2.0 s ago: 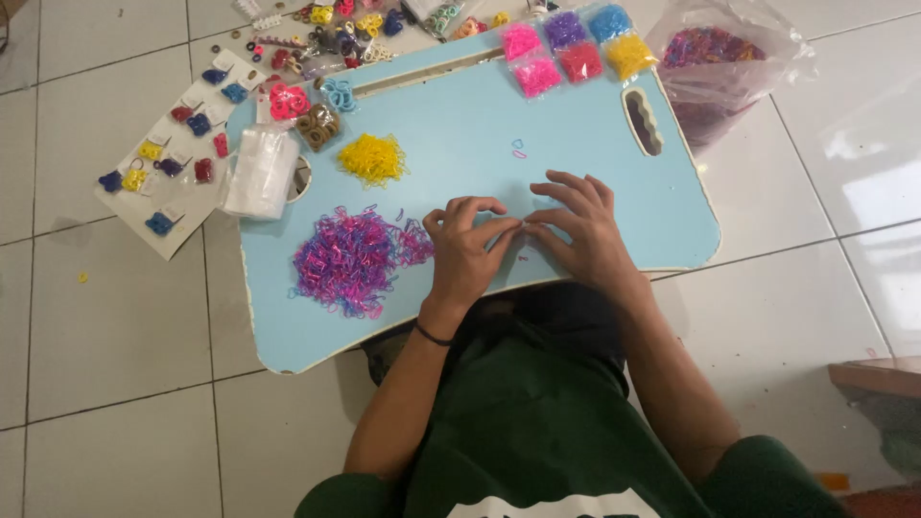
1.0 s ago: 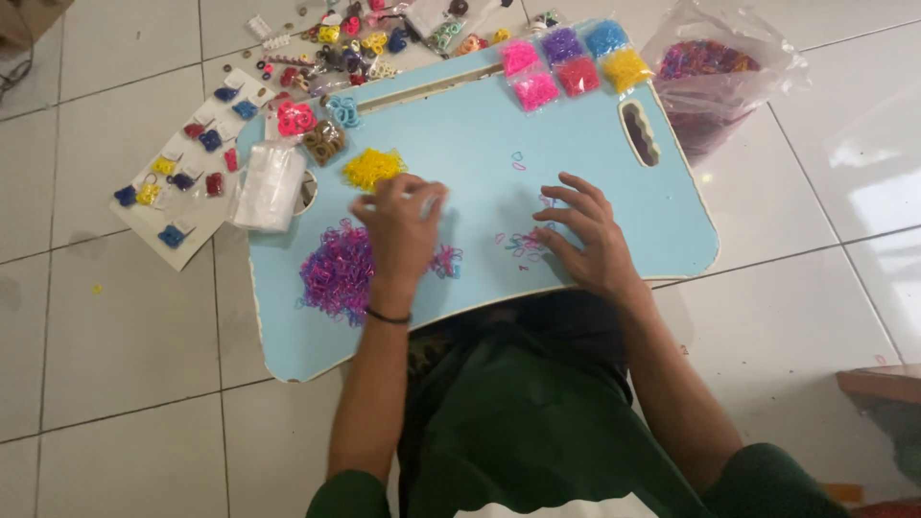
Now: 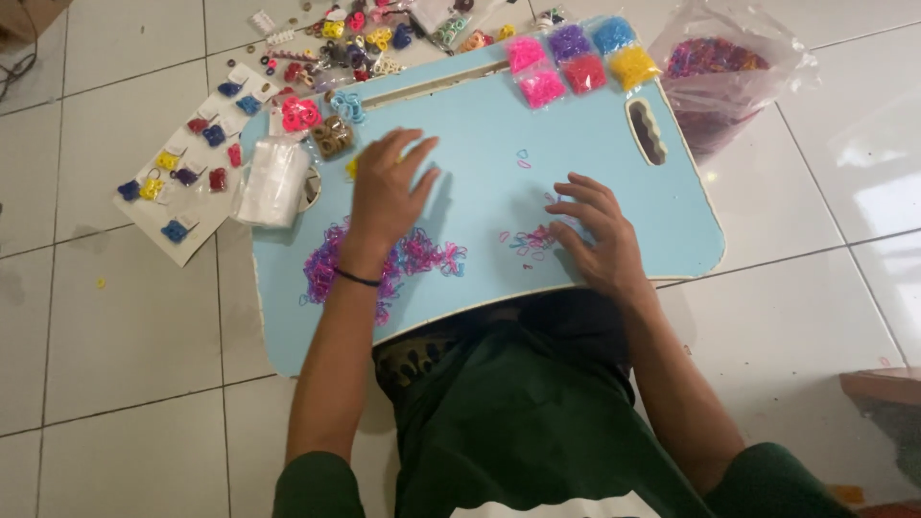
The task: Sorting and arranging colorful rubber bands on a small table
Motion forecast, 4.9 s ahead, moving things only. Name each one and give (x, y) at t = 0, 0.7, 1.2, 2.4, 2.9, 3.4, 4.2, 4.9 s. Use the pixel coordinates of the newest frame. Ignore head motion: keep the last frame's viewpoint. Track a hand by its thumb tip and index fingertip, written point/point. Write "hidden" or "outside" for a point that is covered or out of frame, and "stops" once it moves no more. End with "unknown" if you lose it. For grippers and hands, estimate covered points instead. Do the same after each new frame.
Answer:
left hand: (434, 167)/(436, 141) (521, 244)/(524, 215) (498, 241)/(518, 211) (492, 228)/(497, 215) (479, 239)/(502, 207) (442, 237)/(463, 205) (493, 248)/(514, 222) (502, 244)/(512, 221)
right hand: (550, 224)/(546, 209) (592, 198)/(586, 190) (573, 192)/(570, 160) (557, 213)/(556, 180) (550, 220)/(549, 180) (517, 214)/(512, 170) (554, 207)/(544, 184) (531, 231)/(529, 225)

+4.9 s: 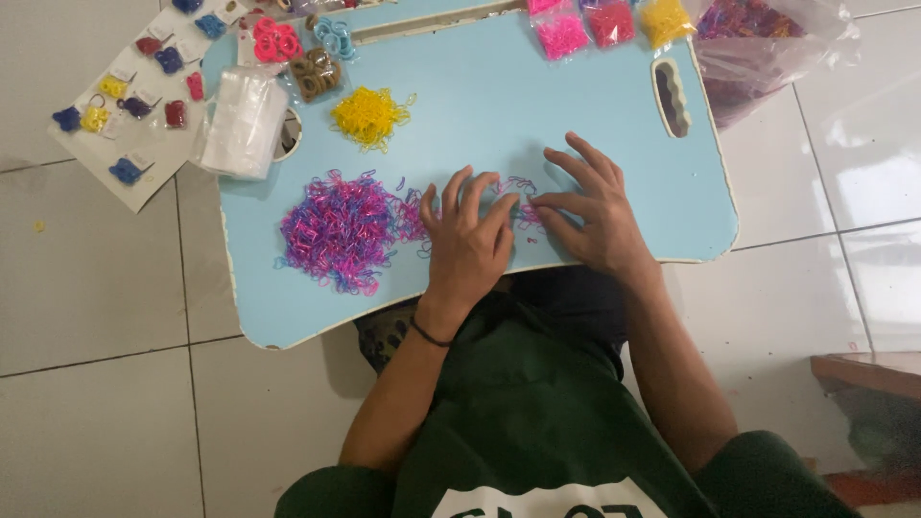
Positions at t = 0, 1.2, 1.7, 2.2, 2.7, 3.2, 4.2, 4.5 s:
small bunch of pink and blue rubber bands: (524, 209) (541, 217) (548, 212) (550, 207) (550, 207) (550, 207) (524, 208) (445, 230)
left hand: (502, 221)/(515, 197) (521, 197)/(525, 188) (520, 203)/(527, 191) (467, 144)/(470, 142) (521, 204)/(522, 196) (540, 206)/(534, 203) (311, 211)/(308, 208) (337, 221)/(315, 186)
right hand: (536, 210)/(533, 202) (550, 202)/(551, 200) (559, 187)/(561, 186) (566, 180)/(564, 169) (583, 170)/(581, 157) (577, 176)/(576, 163) (537, 197)/(552, 158) (458, 221)/(476, 167)

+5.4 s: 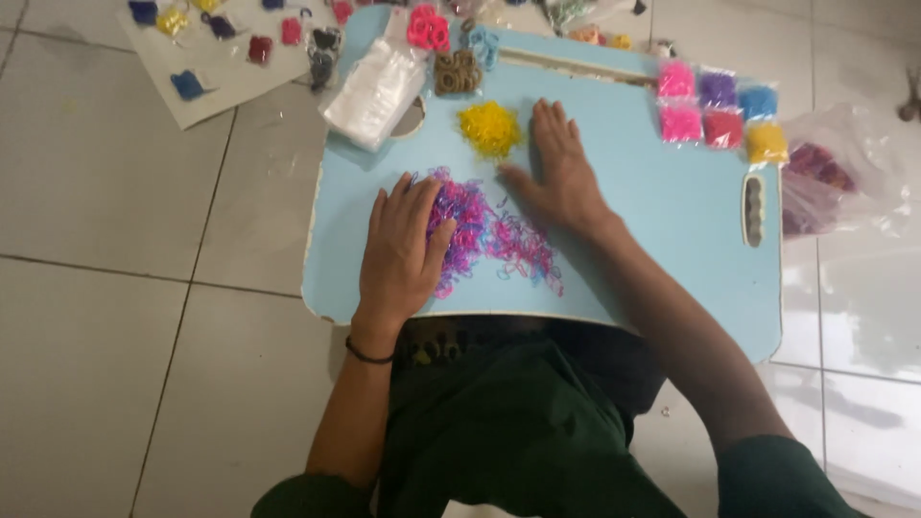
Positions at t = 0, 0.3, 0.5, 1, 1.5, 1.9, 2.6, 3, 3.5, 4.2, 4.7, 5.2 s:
pile of purple, pink and blue rubber bands: (452, 227) (461, 232) (461, 232) (461, 232) (461, 232) (461, 232) (510, 250) (491, 252) (470, 255) (496, 262) (491, 252) (490, 251)
pile of yellow rubber bands: (491, 128) (478, 129) (470, 129) (481, 134) (473, 138) (479, 128) (487, 148) stops
left hand: (455, 224)/(441, 181) (464, 232)/(449, 188) (466, 231)/(450, 189) (468, 232)/(454, 192) (468, 235)/(453, 194) (472, 240)/(453, 193) (515, 226)/(499, 199) (467, 221)/(475, 192) (466, 296)/(447, 223) (498, 244)/(497, 214) (498, 256)/(503, 214) (510, 279)/(512, 208)
right hand: (497, 173)/(534, 105) (451, 160)/(478, 90) (457, 147)/(456, 115) (460, 142)/(497, 88) (446, 161)/(478, 103) (458, 148)/(457, 127) (563, 240)/(576, 183) (485, 289)/(514, 194) (479, 285)/(466, 216) (576, 200)/(543, 199) (536, 264)/(550, 222) (578, 235)/(576, 208)

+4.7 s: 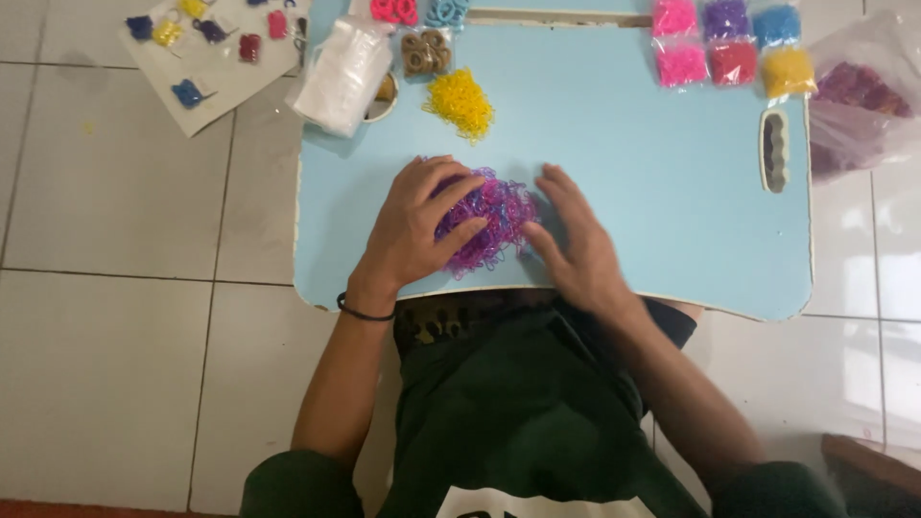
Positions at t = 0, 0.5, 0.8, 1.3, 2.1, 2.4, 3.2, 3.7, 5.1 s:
pile of purple, pink and blue rubber bands: (484, 219) (480, 214) (471, 216) (470, 218) (467, 216) (471, 210) (479, 218) (485, 219) (464, 210)
left hand: (486, 223)/(487, 178) (502, 244)/(494, 170) (492, 240)/(500, 202) (481, 230)/(490, 188) (479, 230)/(493, 205) (499, 239)/(513, 200) (539, 223)/(538, 179) (537, 230)/(547, 186) (549, 248)/(560, 208)
right hand: (525, 226)/(538, 178) (568, 188)/(565, 159) (480, 255)/(489, 190) (494, 234)/(488, 193) (546, 265)/(556, 209) (556, 265)/(565, 205) (562, 262)/(579, 203) (571, 260)/(590, 202) (576, 192)/(577, 162)

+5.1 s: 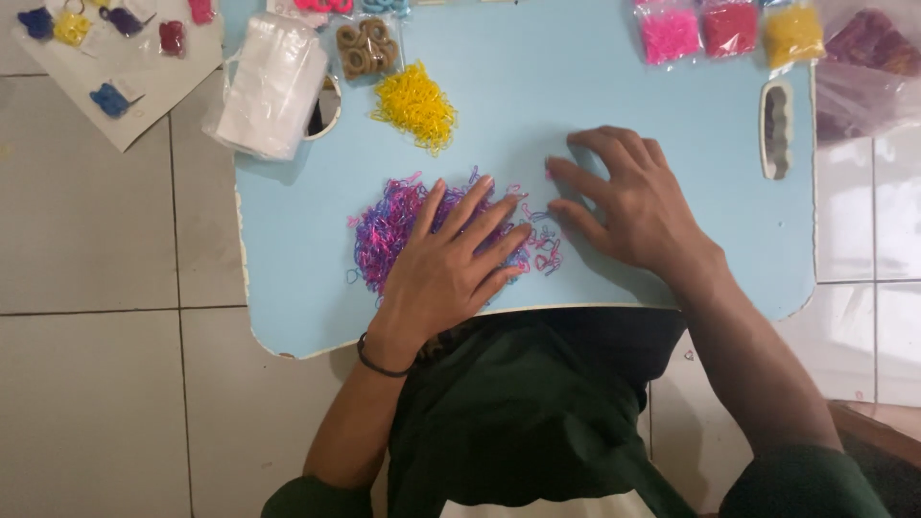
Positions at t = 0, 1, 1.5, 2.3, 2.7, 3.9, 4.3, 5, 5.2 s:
left hand: (523, 270)/(532, 223) (513, 255)/(513, 227) (514, 255)/(509, 224) (518, 263)/(509, 234) (520, 263)/(511, 238) (529, 264)/(533, 216) (530, 262)/(526, 212) (538, 267)/(533, 202) (532, 260)/(522, 209)
right hand: (549, 205)/(550, 167) (522, 254)/(515, 217) (521, 252)/(510, 202) (516, 250)/(510, 190) (522, 244)/(514, 179) (579, 229)/(551, 226) (576, 239)/(539, 232) (585, 203)/(551, 172) (591, 205)/(552, 175)

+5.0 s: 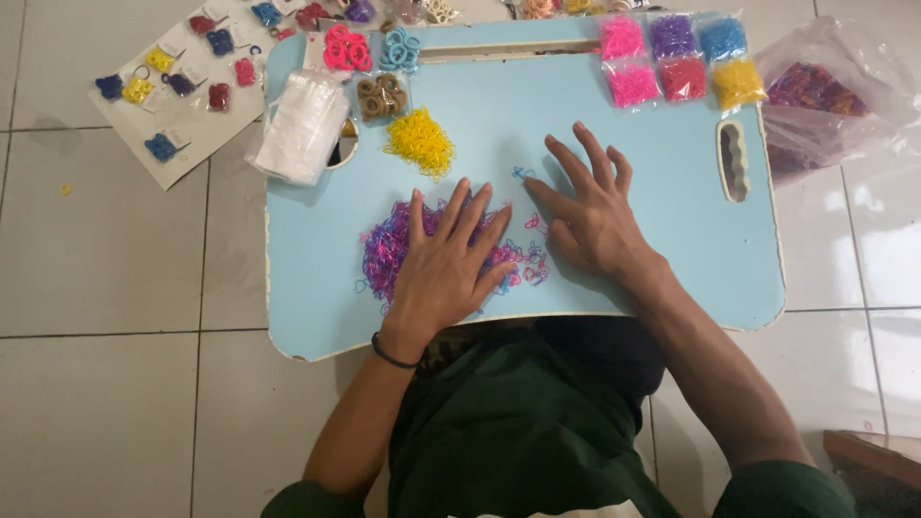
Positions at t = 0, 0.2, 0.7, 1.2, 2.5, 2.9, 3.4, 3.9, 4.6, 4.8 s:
left hand: (516, 264)/(510, 208) (510, 258)/(501, 216) (505, 255)/(506, 214) (505, 258)/(510, 238) (520, 276)/(520, 221) (520, 282)/(527, 249) (518, 274)/(518, 253) (516, 274)/(515, 251) (514, 270)/(510, 238) (513, 264)/(508, 228)
right hand: (557, 210)/(525, 184) (561, 211)/(526, 186) (552, 234)/(518, 228) (568, 230)/(535, 233) (582, 216)/(547, 219) (584, 215)/(546, 217) (574, 240)/(542, 253) (578, 223)/(544, 229) (576, 219)/(544, 223) (557, 228)/(521, 209)

